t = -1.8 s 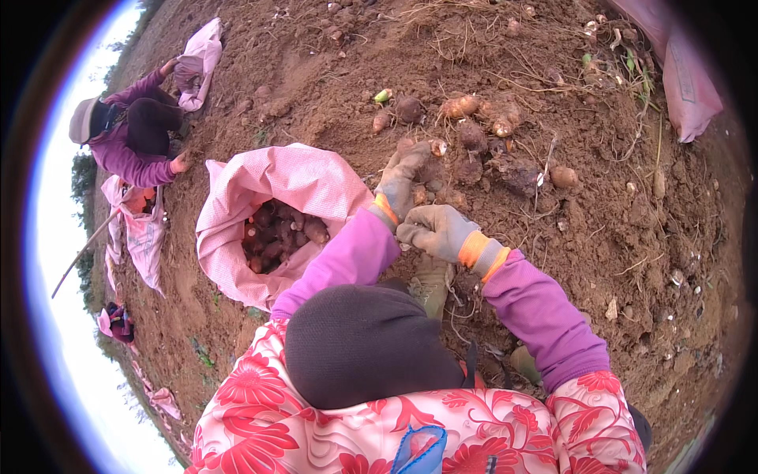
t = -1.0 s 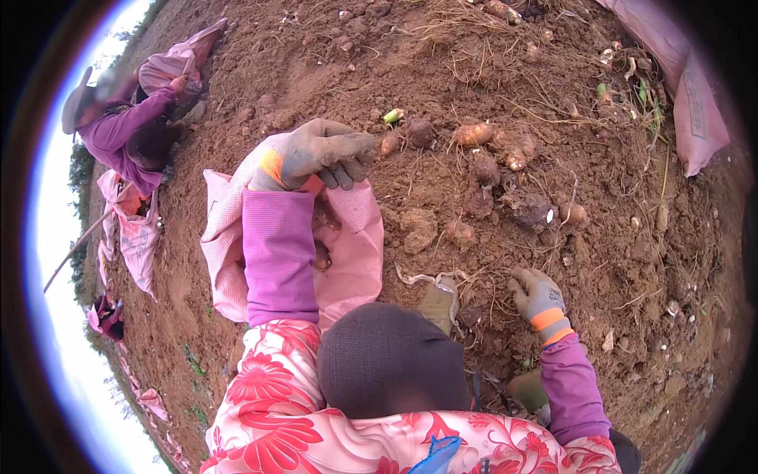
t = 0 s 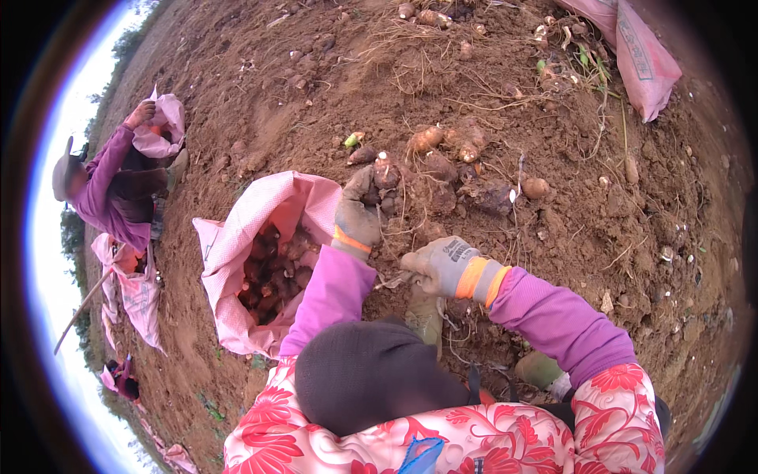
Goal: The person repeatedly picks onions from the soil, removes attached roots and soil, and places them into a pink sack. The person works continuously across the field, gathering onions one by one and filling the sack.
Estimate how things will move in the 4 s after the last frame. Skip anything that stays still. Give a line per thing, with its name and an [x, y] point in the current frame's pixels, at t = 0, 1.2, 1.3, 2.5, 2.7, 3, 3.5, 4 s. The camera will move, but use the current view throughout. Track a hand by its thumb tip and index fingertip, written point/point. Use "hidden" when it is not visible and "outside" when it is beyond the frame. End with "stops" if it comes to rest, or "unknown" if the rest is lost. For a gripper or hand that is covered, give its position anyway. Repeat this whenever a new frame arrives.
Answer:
round dark bulb: [385, 173] [390, 215] [394, 221] hidden hidden hidden hidden hidden
small muddy bulb with roots: [429, 232] [429, 232] [429, 232] [435, 229] [446, 215] [441, 236] [418, 222] [306, 248]
round tan bulb: [535, 187] [535, 187] [535, 187] [535, 187] [535, 187] [535, 187] [528, 169] [341, 245]
left hand: [361, 175]/[377, 168] [378, 187]/[397, 190] [380, 191]/[397, 195] [430, 242]/[441, 214] [442, 216]/[444, 192] [421, 220]/[440, 220] [401, 209]/[410, 195] [282, 238]/[296, 224]
right hand: [420, 283]/[411, 272] [466, 256]/[462, 227] [462, 255]/[457, 228] [463, 234]/[469, 229] [441, 214]/[440, 221] [439, 247]/[438, 234] [526, 173]/[526, 162] [357, 259]/[346, 223]

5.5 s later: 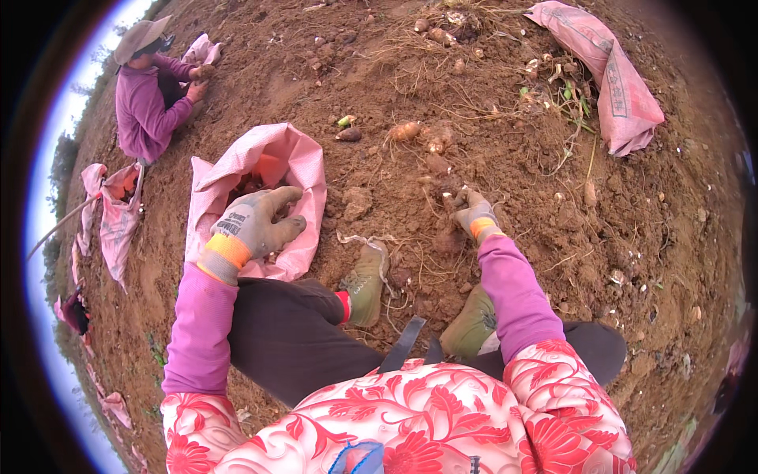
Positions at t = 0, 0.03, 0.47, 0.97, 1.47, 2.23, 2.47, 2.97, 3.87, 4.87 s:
oblong orange bulb: [404, 132] [404, 132] [404, 132] [404, 132] [404, 132] [404, 132] [404, 132] [404, 132] [405, 130] [355, 135]
muddy orange bulb cluster: [437, 139] [437, 139] [437, 139] [437, 139] [437, 139] [437, 139] [437, 139] [437, 139] [488, 171] [491, 195]
oval reddish-brown bulb: [437, 165] [437, 165] [441, 160] [414, 179] [399, 194] hidden hidden hidden hidden hidden
round brown bulb: hidden hidden hidden hidden [437, 166] [437, 166] [437, 164] [392, 186] hidden hidden
left hand: [299, 224]/[295, 195] [300, 227]/[296, 198] [328, 243]/[325, 214] [397, 240]/[404, 241] [378, 187]/[386, 175] [259, 207]/[257, 194] [374, 211]/[369, 192] [383, 173]/[386, 168] [408, 138]/[408, 126] [358, 149]/[349, 132]
right hand: [457, 216]/[459, 202] [456, 214]/[458, 200] [461, 184]/[451, 171] [460, 194]/[467, 166] [400, 221]/[406, 174] [451, 213]/[457, 209] [433, 176]/[446, 162] [394, 222]/[405, 198] [516, 179]/[518, 160] [418, 229]/[404, 219]

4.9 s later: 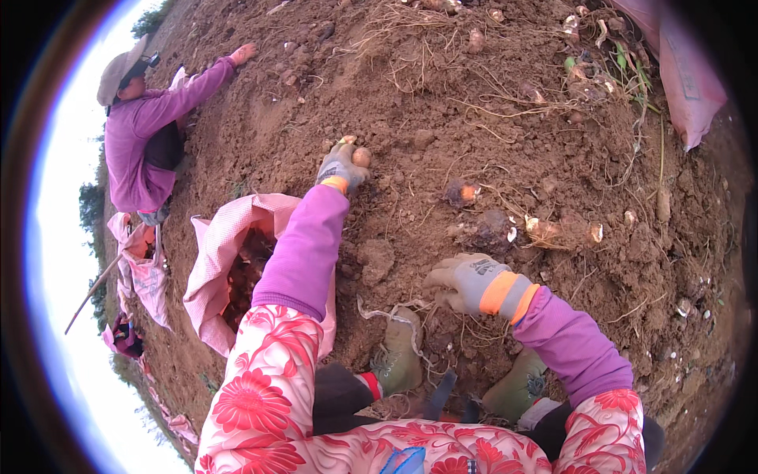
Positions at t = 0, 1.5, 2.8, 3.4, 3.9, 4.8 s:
open pink woven sack: [243, 273] [243, 273] [243, 273] [243, 273] [243, 273] [250, 297]
oblong orange bulb: [361, 156] [302, 303] [302, 303] [302, 303] [302, 303] hidden
muddy orange bulb cluster: [542, 230] [542, 230] [489, 263] [468, 239] [515, 208] [488, 199]
left hand: [367, 176]/[353, 154] [372, 259]/[359, 234] [413, 270]/[454, 249] [478, 286]/[480, 267] [508, 347]/[499, 314] [275, 318]/[275, 295]
right hand: [453, 297]/[436, 282] [383, 300]/[380, 272] [501, 304]/[503, 245] [493, 307]/[510, 252] [515, 258]/[531, 225] [494, 285]/[505, 236]

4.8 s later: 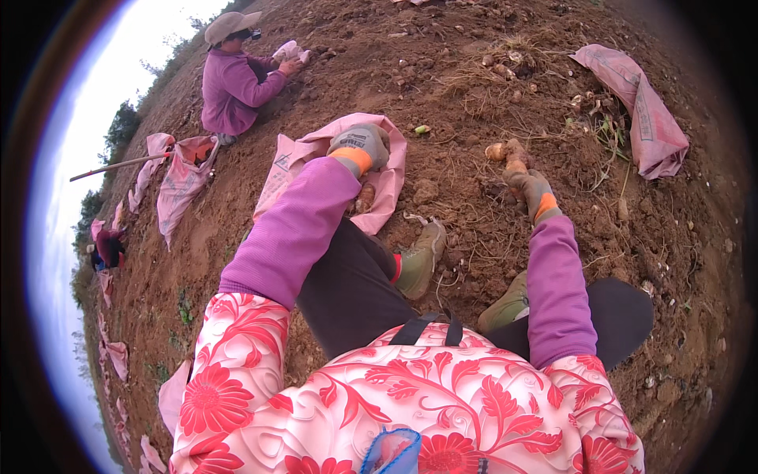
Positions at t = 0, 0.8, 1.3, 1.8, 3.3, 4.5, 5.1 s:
open pink woven sack: [332, 175] [311, 170] [376, 112] [407, 132] [420, 128] stops
slender tan bulb: [623, 209] [623, 209] [623, 209] [623, 209] [623, 209] [472, 99] hidden
left hand: [379, 159]/[381, 153] [253, 141]/[259, 138] [300, 90]/[308, 82] [370, 94]/[358, 82] [517, 221]/[518, 211] [469, 97]/[467, 97] [529, 176]/[524, 170]
right hand: [507, 179]/[513, 170] [358, 155]/[359, 157] [435, 56]/[431, 61] [491, 201]/[491, 184] [579, 208]/[587, 204] [557, 229]/[573, 220] [537, 192]/[541, 192]

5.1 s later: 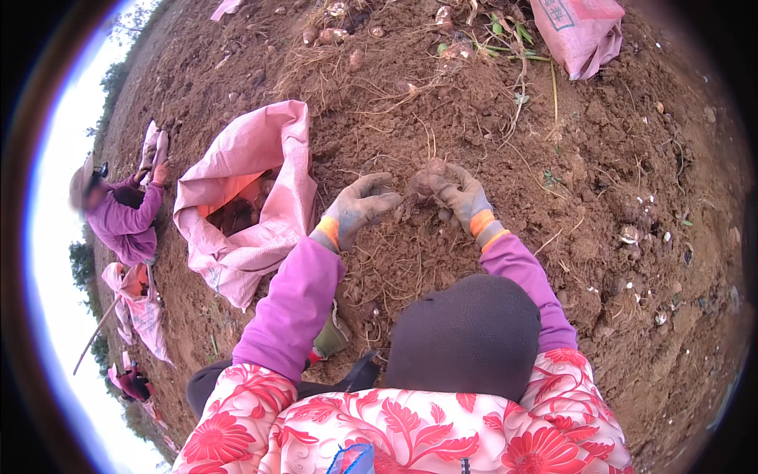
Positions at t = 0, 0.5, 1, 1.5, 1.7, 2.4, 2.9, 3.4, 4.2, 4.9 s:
soil-covered round bulb: [430, 179] [409, 188] [405, 186] [257, 166] hidden hidden hidden hidden hidden hidden
brown bulb clump with roots: hidden hidden hidden [620, 311] [620, 311] [584, 335] [599, 268] [434, 181] [428, 174] [394, 211]
left hand: [393, 195]/[391, 176] [407, 189]/[409, 179] [398, 178]/[407, 173] [247, 161]/[246, 141] [226, 159]/[218, 147] [321, 216]/[322, 196] [371, 260]/[373, 237] [383, 261]/[380, 243] [396, 251]/[393, 241] [381, 201]/[391, 185]
right hand: [426, 187]/[437, 175] [407, 209]/[430, 165] [414, 188]/[412, 170] [514, 211]/[525, 186] [537, 228]/[569, 213] [570, 345]/[597, 338] [614, 269]/[613, 256] [446, 192]/[456, 168] [453, 185]/[457, 164] [402, 208]/[409, 167]

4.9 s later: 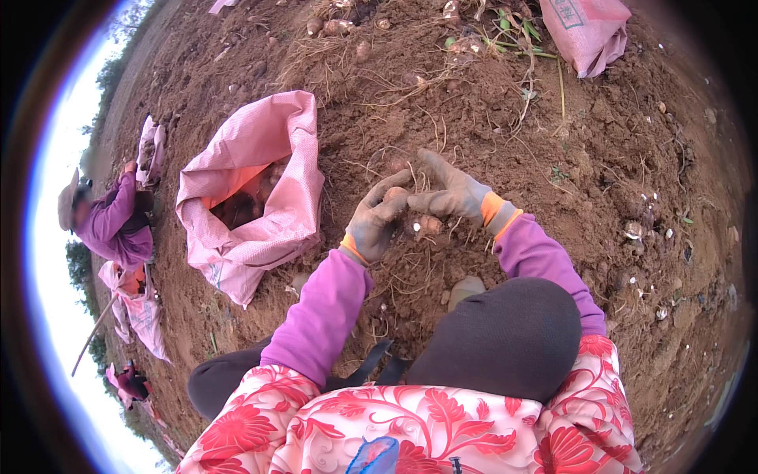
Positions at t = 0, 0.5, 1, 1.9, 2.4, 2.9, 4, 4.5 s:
brown bulb clump with roots: [409, 204] [356, 171] hidden hidden hidden hidden hidden hidden
small pale-tipped bulb: hidden hidden hidden [382, 187] [395, 146] [396, 176] hidden hidden
bulb cluster with green sprout: [462, 47] [462, 47] [462, 47] [462, 47] [462, 47] [462, 47] [484, 56] [477, 65]
left hand: [393, 194]/[402, 177] [315, 138]/[346, 129] [341, 178]/[341, 166] [379, 161]/[389, 160] [398, 132]/[397, 134] [398, 167]/[400, 158] [278, 186]/[288, 173] [475, 60]/[460, 35]
right hand: [415, 201]/[419, 160] [471, 188]/[465, 172] [401, 181]/[398, 158] [416, 98]/[410, 78] [417, 149]/[427, 130] [421, 174]/[413, 159] [490, 77]/[500, 77] [485, 183]/[497, 181]

